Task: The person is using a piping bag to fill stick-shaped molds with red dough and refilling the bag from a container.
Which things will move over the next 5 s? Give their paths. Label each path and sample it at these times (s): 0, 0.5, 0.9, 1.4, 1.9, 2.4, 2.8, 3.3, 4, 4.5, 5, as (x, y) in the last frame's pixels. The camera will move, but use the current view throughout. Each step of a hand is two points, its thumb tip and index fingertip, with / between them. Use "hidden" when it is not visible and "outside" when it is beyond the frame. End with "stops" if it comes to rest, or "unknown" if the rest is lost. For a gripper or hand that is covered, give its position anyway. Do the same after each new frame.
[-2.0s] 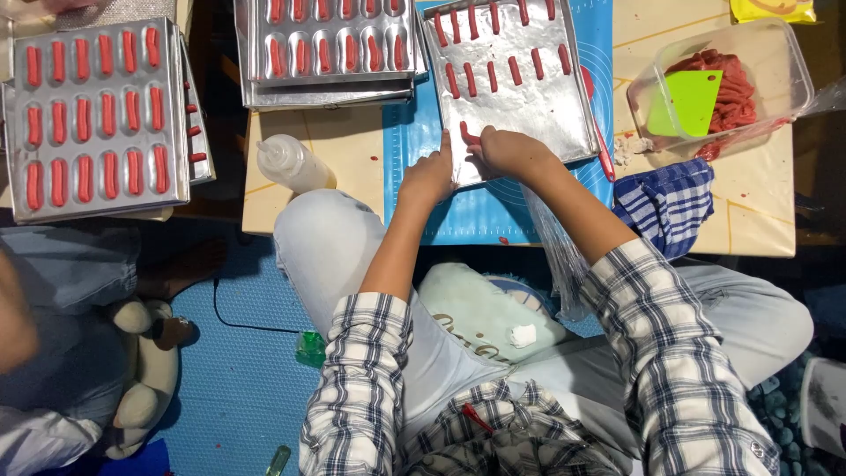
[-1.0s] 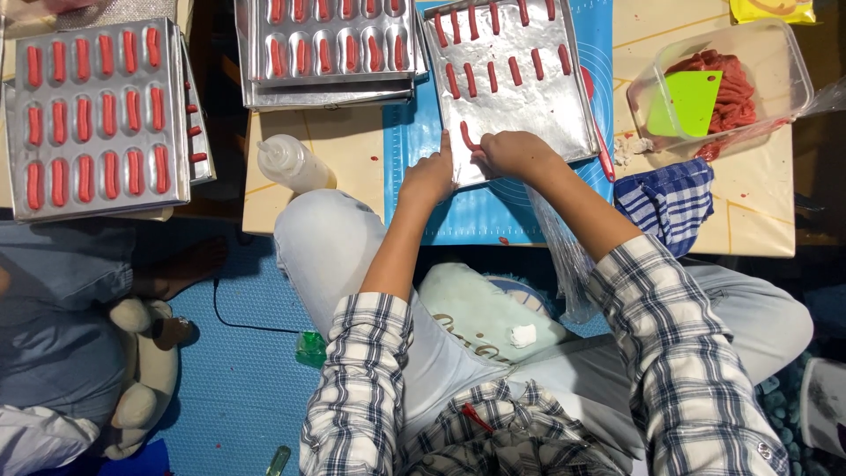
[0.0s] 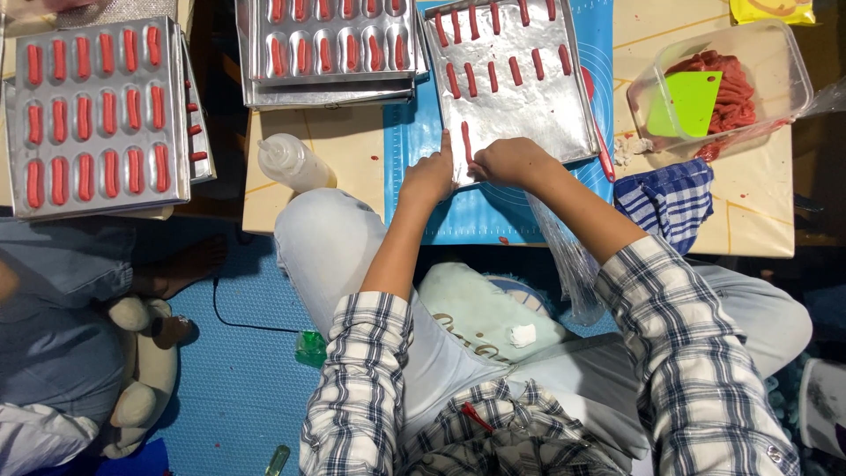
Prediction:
clear piping bag with red dough: (543, 219) (542, 219) (542, 204) (547, 202) (553, 203) (550, 203) (523, 206) (542, 207) stops
right hand: (477, 166)/(487, 173) (476, 169)/(490, 177) (509, 154)/(514, 141) (511, 128)/(524, 136) (517, 126)/(526, 140) (519, 128)/(517, 129) (500, 112)/(495, 132) (505, 130)/(511, 136) (489, 125)/(509, 132) (488, 130)/(509, 136) (493, 135)/(508, 143)

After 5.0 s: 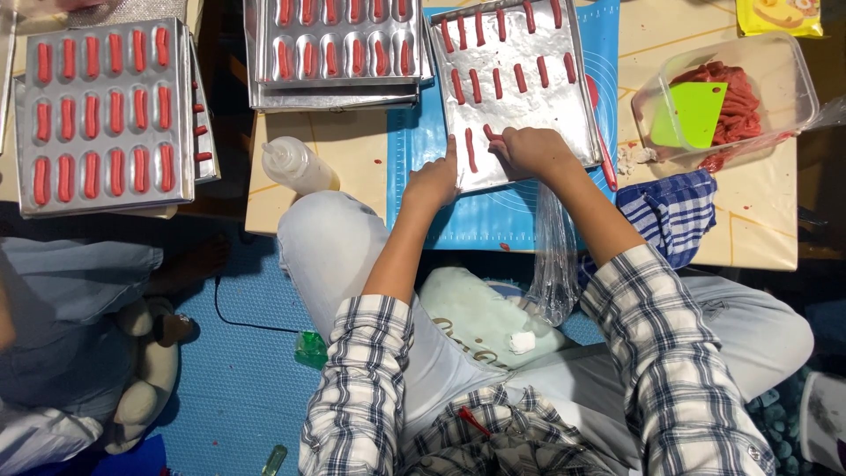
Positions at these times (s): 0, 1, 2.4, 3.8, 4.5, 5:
clear piping bag with red dough: (550, 216) (556, 221) (553, 222) (600, 206) (566, 194) (585, 185)
green plastic dough scraper: (690, 112) (690, 112) (690, 112) (690, 112) (690, 112) (684, 93)
left hand: (455, 190)/(449, 138) (455, 190)/(448, 138) (454, 190)/(447, 138) (463, 196)/(459, 155) (516, 236)/(542, 210) (523, 220)/(526, 198)
right hand: (497, 141)/(512, 148) (496, 154)/(512, 168) (496, 169)/(514, 184) (610, 126)/(586, 110) (571, 124)/(577, 109) (703, 107)/(732, 102)

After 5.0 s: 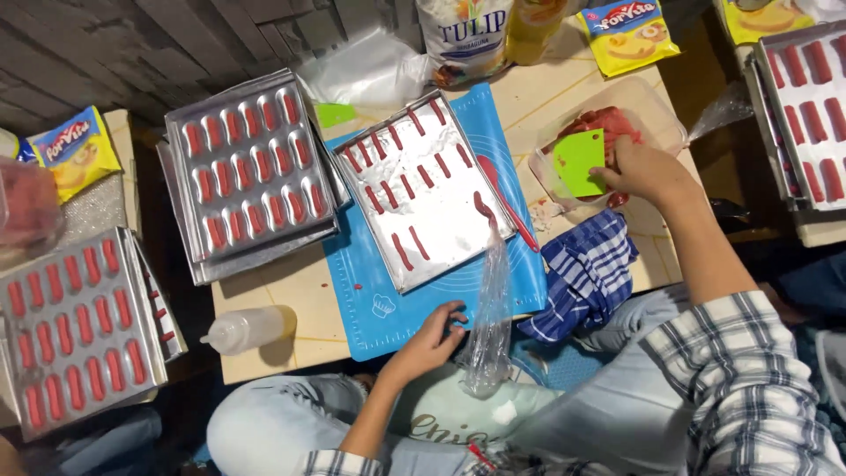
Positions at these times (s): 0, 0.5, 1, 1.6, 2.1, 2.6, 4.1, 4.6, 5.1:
clear piping bag with red dough: (494, 288) (494, 288) (475, 313) (468, 320) (467, 312) (469, 318) (462, 301) (457, 274) (445, 289)
green plastic dough scraper: (579, 163) (575, 170) (558, 147) (448, 265) (449, 266) (444, 267) (444, 260) (599, 157) (583, 166)
left hand: (461, 332)/(462, 305) (493, 329)/(466, 299) (477, 328)/(476, 297) (477, 338)/(476, 312) (485, 330)/(486, 315) (498, 345)/(495, 343) (485, 333)/(490, 331) (471, 298)/(489, 302) (451, 303)/(463, 328)
right hand: (599, 174)/(624, 162) (589, 187)/(616, 137) (580, 169)/(589, 155) (484, 265)/(465, 253) (480, 265)/(460, 259) (472, 269)/(450, 263) (478, 253)/(461, 245) (622, 167)/(619, 141) (484, 242)/(458, 248)

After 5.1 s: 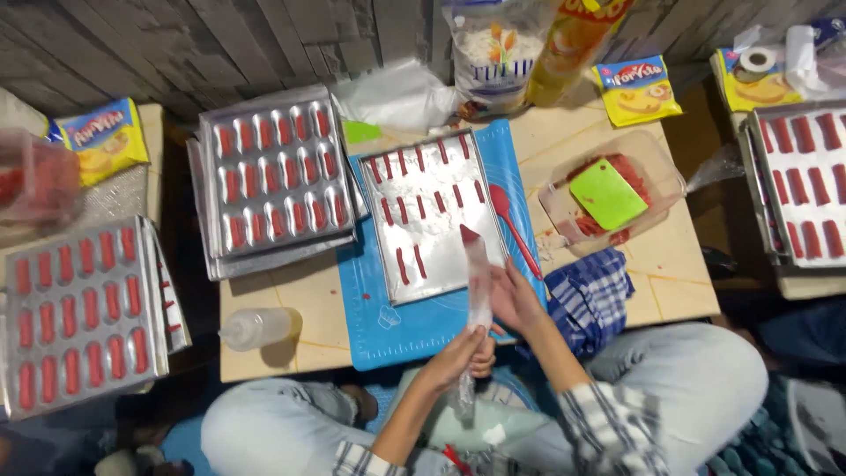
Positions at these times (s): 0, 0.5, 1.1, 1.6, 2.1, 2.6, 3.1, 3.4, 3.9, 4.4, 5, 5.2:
clear piping bag with red dough: (478, 304) (476, 314) (505, 353) (491, 355) (491, 341) (497, 329) (496, 328) (497, 328) (501, 329) stops
left hand: (483, 319)/(493, 344) (461, 352)/(463, 347) (400, 310)/(391, 284) (394, 316)/(390, 290) (395, 317)/(392, 294) stops
right hand: (510, 259)/(484, 264) (502, 234)/(500, 246) (479, 268)/(484, 292) (468, 281)/(467, 292) (467, 247)/(452, 263) (442, 258)/(462, 258) (433, 261)/(459, 263) (434, 262)/(458, 263) (437, 264)/(461, 266) (436, 267)/(458, 269) (444, 270)/(461, 274) (443, 271)/(461, 276)

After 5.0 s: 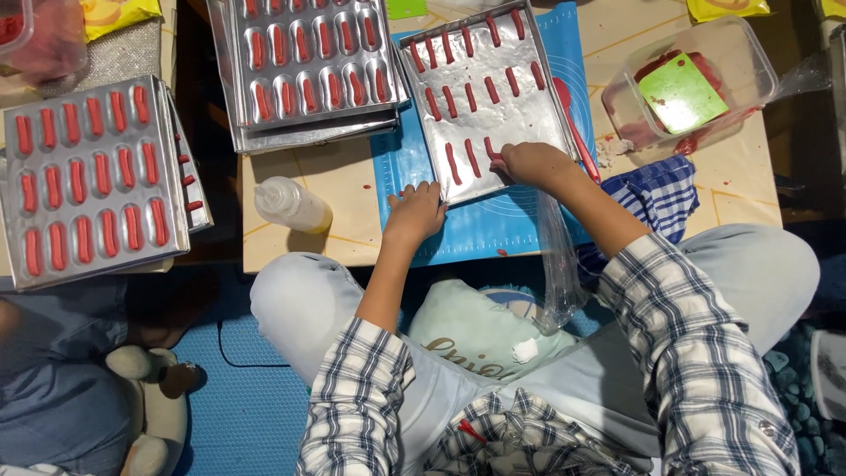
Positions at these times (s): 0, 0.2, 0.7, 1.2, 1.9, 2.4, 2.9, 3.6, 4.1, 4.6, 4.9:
clear piping bag with red dough: (553, 227) (553, 227) (554, 230) (553, 231) (563, 221) (568, 215) (565, 210) (560, 209) (550, 213) (575, 210) (566, 215)
right hand: (497, 159)/(512, 168) (496, 161)/(511, 170) (499, 168)/(509, 176) (498, 173)/(512, 179) (526, 155)/(536, 153) (550, 153)/(545, 139) (553, 137)/(564, 134) (548, 126)/(552, 138) (578, 107)/(554, 122) (526, 131)/(542, 140) (537, 138)/(541, 137)

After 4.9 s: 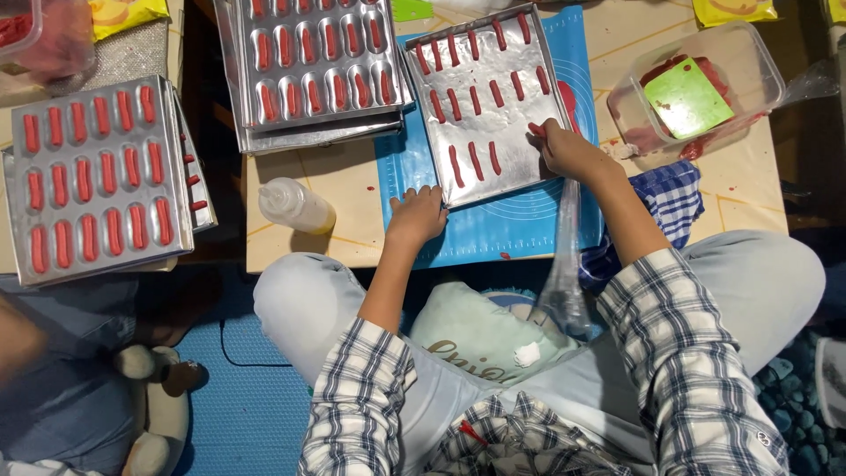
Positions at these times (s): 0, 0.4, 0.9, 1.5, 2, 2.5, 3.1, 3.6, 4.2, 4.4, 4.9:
left hand: (443, 211)/(437, 196) (443, 211)/(437, 196) (443, 212)/(437, 196) (443, 212)/(437, 196) (443, 212)/(436, 194) (443, 212)/(435, 194) (442, 212)/(435, 195) (443, 213)/(435, 195) (442, 213)/(436, 195) (439, 212)/(434, 196) (574, 281)/(553, 222)
right hand: (540, 141)/(544, 140) (525, 138)/(543, 145) (516, 145)/(537, 150) (516, 150)/(535, 153) (520, 153)/(535, 157) (522, 157)/(534, 162) (531, 167)/(537, 168) (525, 171)/(538, 176) (521, 166)/(539, 178) (531, 165)/(547, 175) (586, 131)/(575, 144)

